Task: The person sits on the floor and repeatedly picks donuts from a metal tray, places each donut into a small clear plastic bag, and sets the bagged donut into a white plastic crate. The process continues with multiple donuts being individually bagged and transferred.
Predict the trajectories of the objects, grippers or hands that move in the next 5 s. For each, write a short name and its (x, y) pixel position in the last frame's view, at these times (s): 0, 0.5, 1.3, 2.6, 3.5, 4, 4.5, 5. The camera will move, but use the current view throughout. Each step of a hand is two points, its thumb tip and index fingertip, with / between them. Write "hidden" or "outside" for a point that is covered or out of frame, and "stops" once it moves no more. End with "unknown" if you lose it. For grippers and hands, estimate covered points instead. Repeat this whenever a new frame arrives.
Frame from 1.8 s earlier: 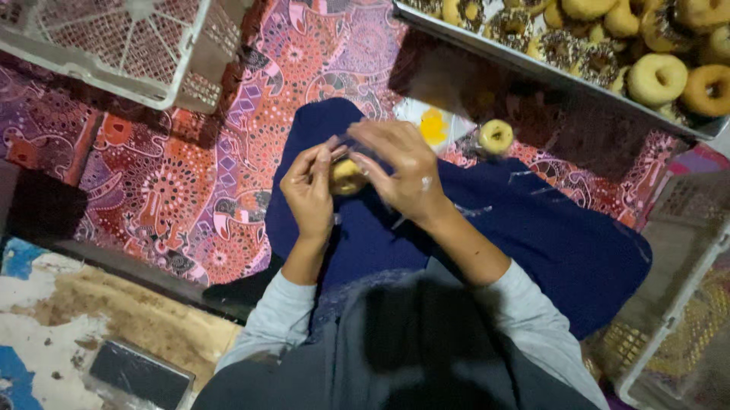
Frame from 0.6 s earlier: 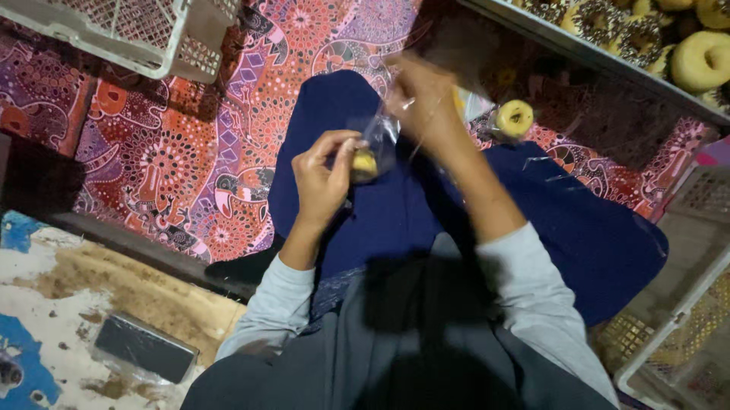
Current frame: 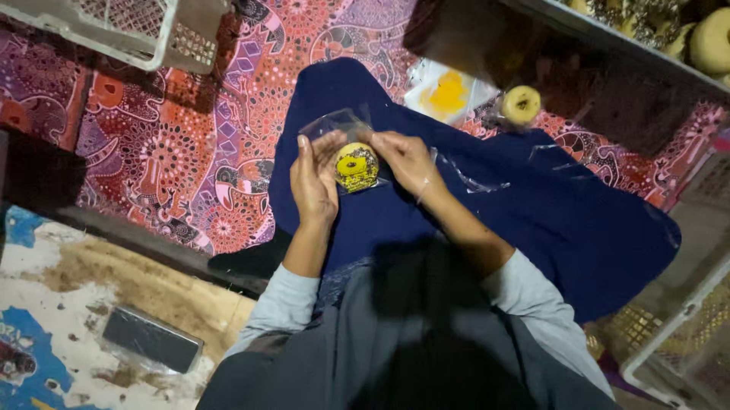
bagged yellow donut: (357, 166) (353, 157) (510, 106) hidden (681, 346) stops
chocolate sprinkle donut: hidden hidden hidden hidden hidden outside (613, 27) (475, 68)
clear bag with yellow logo: hidden hidden hidden (525, 68) (641, 36) outside outside (472, 61)
left hand: (300, 141)/(331, 135) (326, 149)/(323, 170) (516, 90)/(489, 87) (502, 87)/(517, 83) (625, 65)/outside outside outside (486, 136)/(493, 98)
right hand: (373, 145)/(365, 139) (378, 138)/(387, 148) (533, 98)/(545, 105) (728, 249)/outside (600, 95)/(634, 59) outside (583, 55)/(645, 5) (489, 100)/(492, 64)

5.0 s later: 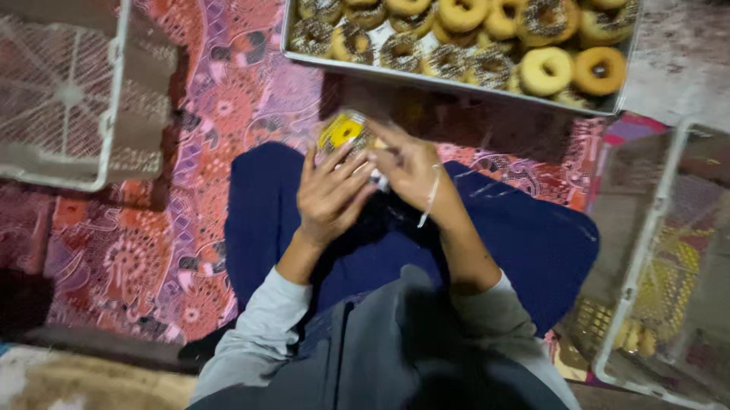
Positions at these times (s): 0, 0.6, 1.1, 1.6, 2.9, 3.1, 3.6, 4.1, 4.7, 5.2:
chocolate sprinkle donut: (348, 139) (287, 227) (274, 216) (293, 219) (440, 142) (441, 150) (444, 156) stops
clear bag with yellow logo: (344, 134) (287, 219) (272, 204) (294, 216) (436, 143) (440, 151) (444, 156) stops
chocolate sprinkle donut: (547, 17) (547, 17) hidden hidden hidden hidden hidden hidden (551, 31) (399, 100)
clear bag with yellow logo: hidden hidden hidden hidden (382, 140) (381, 139) (383, 107) (410, 116) (376, 95) (388, 86)
left hand: (374, 189)/(365, 160) (262, 205)/(267, 195) (241, 208)/(243, 191) (253, 207)/(258, 206) (378, 126)/(374, 114) (371, 132)/(373, 128) (366, 106)/(355, 79) (393, 171)/(388, 153) (359, 67)/(367, 60) (342, 79)/(378, 50)
right hand: (372, 159)/(368, 131) (273, 219)/(263, 206) (308, 209)/(306, 177) (291, 196)/(289, 192) (451, 129)/(451, 133) (440, 131)/(452, 139) (404, 119)/(408, 100) (414, 138)/(422, 113) (516, 47)/(573, 16) (397, 120)/(415, 70)

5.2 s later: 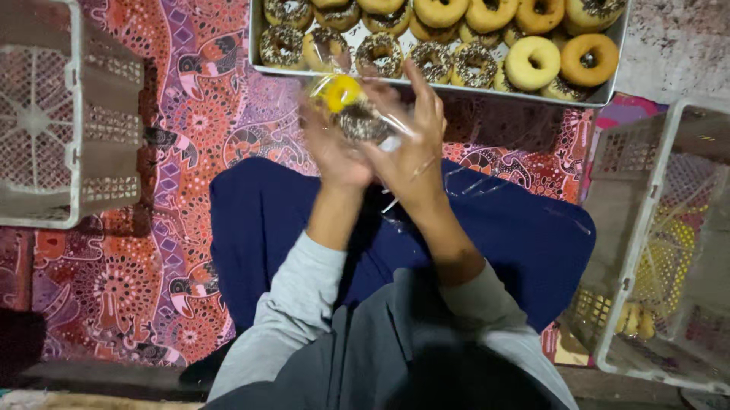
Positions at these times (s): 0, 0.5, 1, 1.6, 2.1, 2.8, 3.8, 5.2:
chocolate sprinkle donut: (360, 121) (281, 217) (252, 269) (258, 257) (263, 249) (417, 157) (430, 150) (430, 150)
clear bag with yellow logo: (348, 105) (274, 213) (249, 262) (257, 248) (262, 244) (413, 157) (430, 151) (430, 151)
clear bag with yellow logo: hidden hidden hidden hidden hidden (361, 155) (376, 153) (430, 172)
left hand: (298, 103)/(334, 65) (296, 240)/(292, 230) (230, 250)/(234, 240) (232, 264)/(212, 242) (226, 244)/(230, 241) (361, 155)/(350, 145) (379, 144)/(376, 140) (431, 182)/(424, 153)
right hand: (362, 140)/(373, 89) (301, 235)/(284, 197) (237, 267)/(225, 256) (288, 247)/(281, 229) (264, 233)/(257, 232) (431, 137)/(432, 129) (392, 159)/(388, 143) (446, 162)/(443, 145)

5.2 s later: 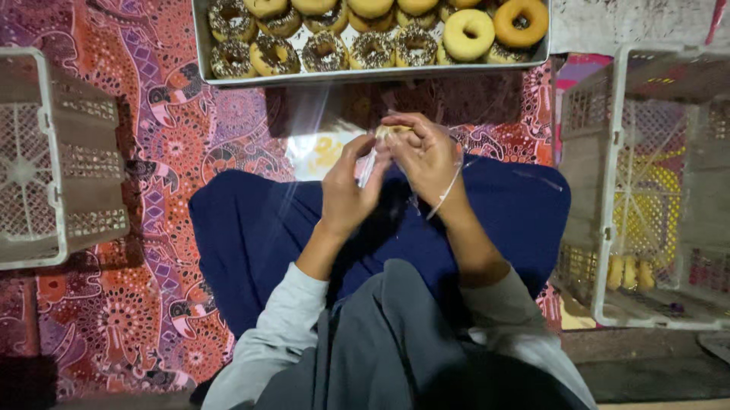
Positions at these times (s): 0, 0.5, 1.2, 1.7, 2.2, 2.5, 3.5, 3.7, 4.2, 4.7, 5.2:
chocolate sprinkle donut: (363, 159) (363, 159) (363, 159) (363, 159) (363, 159) (363, 159) (363, 159) (363, 159) (363, 159) (363, 159) (375, 151)
clear bag with yellow logo: (363, 160) (363, 160) (363, 160) (363, 160) (363, 160) (363, 160) (363, 160) (363, 160) (363, 160) (363, 160) (375, 151)
pale yellow sprinkle donut: (469, 34) (469, 34) (469, 34) (456, 48) (343, 132) (333, 117) (226, 280) (226, 279) (242, 262) (213, 243) (376, 141)
clear bag with yellow logo: (382, 148) (369, 146) (353, 106) (324, 90) (310, 98) (317, 107) (222, 273) (220, 277) (236, 256) (212, 243) (372, 143)
left hand: (383, 156)/(369, 128) (365, 142)/(364, 138) (343, 91)/(329, 78) (283, 83)/(311, 72) (263, 109)/(296, 67) (365, 168)/(321, 140) (216, 249)/(224, 239) (230, 247)/(233, 239) (206, 252)/(202, 239) (205, 256)/(213, 264) (353, 148)/(341, 143)
right hand: (391, 133)/(387, 117) (384, 157)/(381, 149) (380, 147)/(381, 124) (446, 68)/(477, 16) (346, 158)/(368, 117) (352, 138)/(360, 103) (232, 265)/(231, 260) (223, 248)/(197, 235) (268, 243)/(260, 227) (251, 223)/(262, 225) (390, 135)/(390, 132)

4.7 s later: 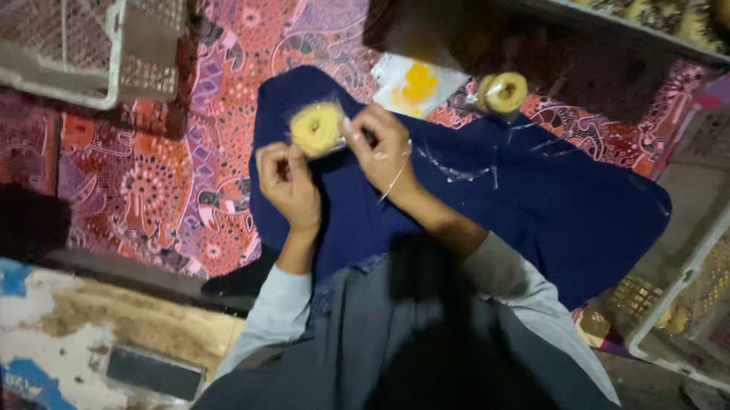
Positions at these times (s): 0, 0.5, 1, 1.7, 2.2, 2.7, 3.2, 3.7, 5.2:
chocolate sprinkle donut: (488, 93) (493, 90) (498, 88) hidden hidden (709, 303) stops
clear bag with yellow logo: (486, 95) (492, 91) (497, 88) hidden hidden (709, 303) stops
chocolate sprinkle donut: (506, 91) (494, 93) (482, 94) hidden hidden (723, 307) stops
clear bag with yellow logo: (504, 92) (493, 93) (482, 94) hidden hidden (723, 307) stops
pale yellow sprinkle donut: (318, 129) (498, 81) (502, 97) (721, 295) (729, 302) outside stops
clear bag with yellow logo: (318, 129) (494, 82) (500, 98) (720, 296) (728, 302) outside stops
golden brown sprinkle donut: outside outside outside outside outside outside outside outside (528, 15)
clear bag with yellow logo: hidden hidden hidden (451, 55) (425, 56) (457, 49) (452, 55) (498, 21) (542, 3)
left hand: (293, 142)/(295, 155) (467, 79)/(454, 68) (488, 87)/(490, 73) (456, 52)/(449, 43) (426, 48)/(416, 43) (431, 34)/(424, 27) (445, 47)/(447, 30) (489, 34)/(503, 14) (572, 70)/(527, 1)
right hand: (349, 123)/(357, 130) (510, 78)/(506, 76) (510, 80)/(509, 73) (670, 251)/(703, 262) (727, 261)/outside (497, 60)/(505, 43) (463, 36)/(480, 36) (503, 41)/(512, 11) (522, 52)/outside

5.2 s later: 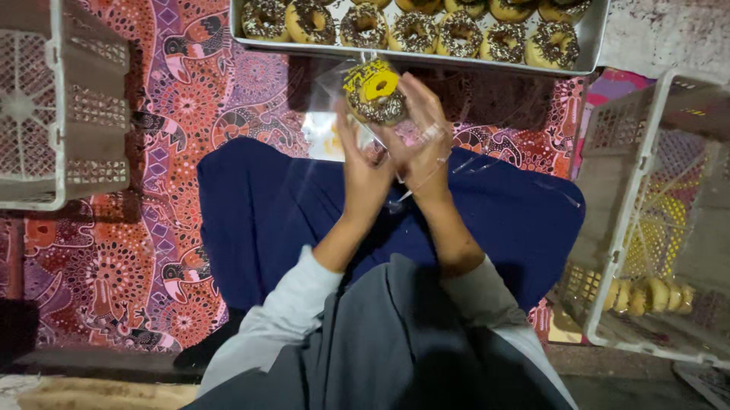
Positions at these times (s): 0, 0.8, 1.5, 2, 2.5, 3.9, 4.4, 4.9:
golden brown sprinkle donut: (378, 96) (233, 242) (252, 238) (263, 210) (402, 140) hidden (405, 142) (405, 142)
clear bag with yellow logo: (372, 93) (247, 230) (261, 226) (265, 209) (401, 142) hidden (402, 142) (402, 142)
clear bag with yellow logo: hidden hidden hidden hidden (349, 113) (346, 110) (245, 90) (202, 87)
left hand: (400, 149)/(359, 94) (231, 222)/(234, 212) (206, 212)/(234, 202) (237, 217)/(240, 225) (358, 123)/(348, 96) (337, 122)/(337, 114) (233, 77)/(216, 67) (156, 85)/(186, 67)
right hand: (378, 127)/(400, 82) (242, 232)/(228, 219) (274, 206)/(260, 202) (287, 198)/(293, 195) (408, 114)/(412, 110) (365, 129)/(359, 102) (317, 55)/(324, 62) unknown

